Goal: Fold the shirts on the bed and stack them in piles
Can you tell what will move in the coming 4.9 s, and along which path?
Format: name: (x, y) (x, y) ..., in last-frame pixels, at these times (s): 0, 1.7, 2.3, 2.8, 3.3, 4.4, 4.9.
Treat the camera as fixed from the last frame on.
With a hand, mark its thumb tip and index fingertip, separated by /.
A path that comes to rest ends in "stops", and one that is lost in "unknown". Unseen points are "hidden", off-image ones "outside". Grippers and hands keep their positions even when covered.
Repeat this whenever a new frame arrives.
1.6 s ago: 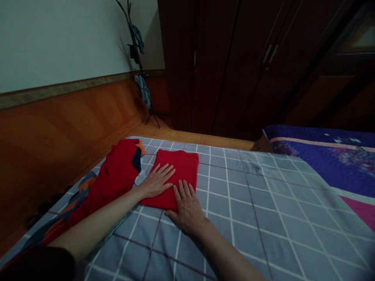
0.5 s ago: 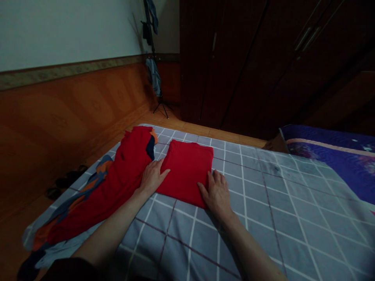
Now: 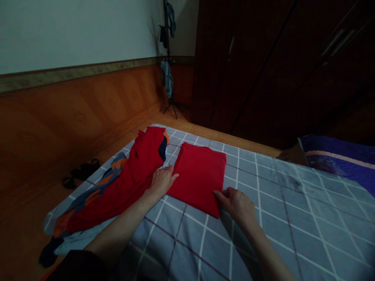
plain red folded shirt: (198, 177) (245, 253) outside outside (340, 230) stops
red printed T-shirt: (129, 180) (129, 180) (129, 180) (129, 180) (129, 180) (129, 180) (129, 170)
left hand: (177, 174)/(173, 174) (211, 197)/(204, 192) (337, 215)/(321, 200) outside outside (152, 163)/(157, 162) (142, 155)/(145, 156)
right hand: (216, 191)/(224, 199) outside outside outside outside unknown

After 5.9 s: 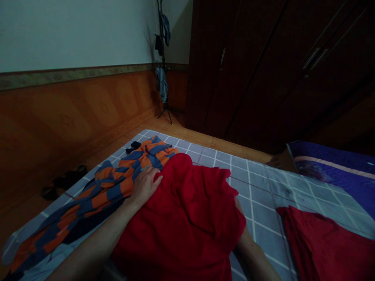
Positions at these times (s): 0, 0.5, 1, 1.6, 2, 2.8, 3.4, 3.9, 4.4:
red printed T-shirt: (185, 222) (187, 223) (180, 221) (189, 227) (188, 228) (196, 250) (194, 249) (187, 271) (178, 261)
left hand: (162, 175)/(161, 174) (170, 184)/(169, 172) unknown
right hand: (223, 208)/(223, 192) (234, 197)/(228, 194) (238, 193)/(235, 190) (265, 197)/(267, 196) (243, 197)/(252, 184) (232, 208)/(223, 196) (313, 238)/(311, 236) outside (233, 254)/(231, 256)

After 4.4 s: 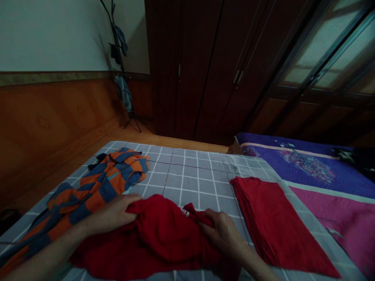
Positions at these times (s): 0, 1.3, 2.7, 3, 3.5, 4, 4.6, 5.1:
red printed T-shirt: (161, 238) (201, 138) (185, 191) (184, 202) (182, 210) (180, 205) (180, 192) (180, 192)
left hand: (136, 212)/(140, 213) (156, 119)/(160, 118) (121, 198)/(132, 192) (124, 213)/(143, 196) (120, 218)/(130, 216) unknown

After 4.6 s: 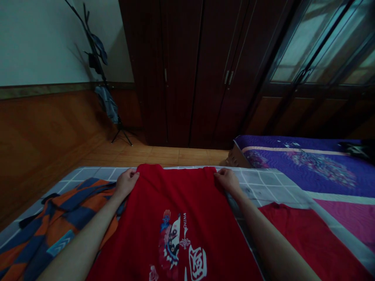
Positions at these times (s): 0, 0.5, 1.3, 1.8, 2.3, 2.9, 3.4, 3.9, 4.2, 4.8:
red printed T-shirt: (176, 234) (176, 233) (178, 245) (178, 245) (178, 245) (178, 245) (178, 245) (178, 245) (178, 245) (183, 268)
left hand: (138, 173)/(138, 176) (141, 176)/(145, 168) (151, 185)/(156, 175) (131, 177)/(131, 173) (123, 196)/(125, 190) (106, 254)/(115, 237) (86, 269)/(86, 266) outside outside unknown
right hand: (216, 173)/(217, 177) (213, 170)/(212, 164) (189, 192)/(189, 177) (191, 190)/(195, 175) (193, 188)/(197, 174) (192, 187)/(196, 173) (193, 187)/(196, 173) (195, 186)/(197, 176) (197, 215)/(193, 203) unknown

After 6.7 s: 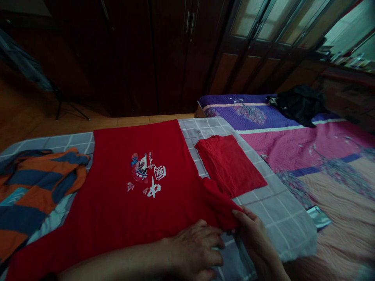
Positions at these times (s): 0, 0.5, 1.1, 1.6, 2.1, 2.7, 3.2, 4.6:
red printed T-shirt: (143, 193) (144, 192) (144, 191) (144, 191) (145, 191) (145, 192) (142, 195) (150, 189)
left hand: (216, 280)/(220, 268) (192, 186)/(192, 185) (187, 189)/(194, 177) (193, 189)/(198, 182) (192, 188)/(196, 188) (198, 182)/(204, 177) (205, 187)/(203, 171) (23, 269)/(9, 272)

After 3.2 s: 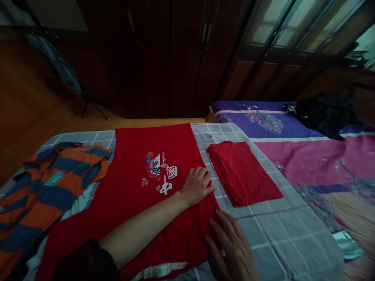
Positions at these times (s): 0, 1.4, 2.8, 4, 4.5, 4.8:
left hand: (215, 191)/(214, 175) (56, 242)/(45, 242) (38, 256)/(43, 253) (91, 236)/(104, 231) (95, 213)/(98, 198) (102, 210)/(103, 196)
right hand: (211, 237)/(209, 222) outside/(88, 262) outside/(95, 267) (117, 280)/(100, 261) outside outside

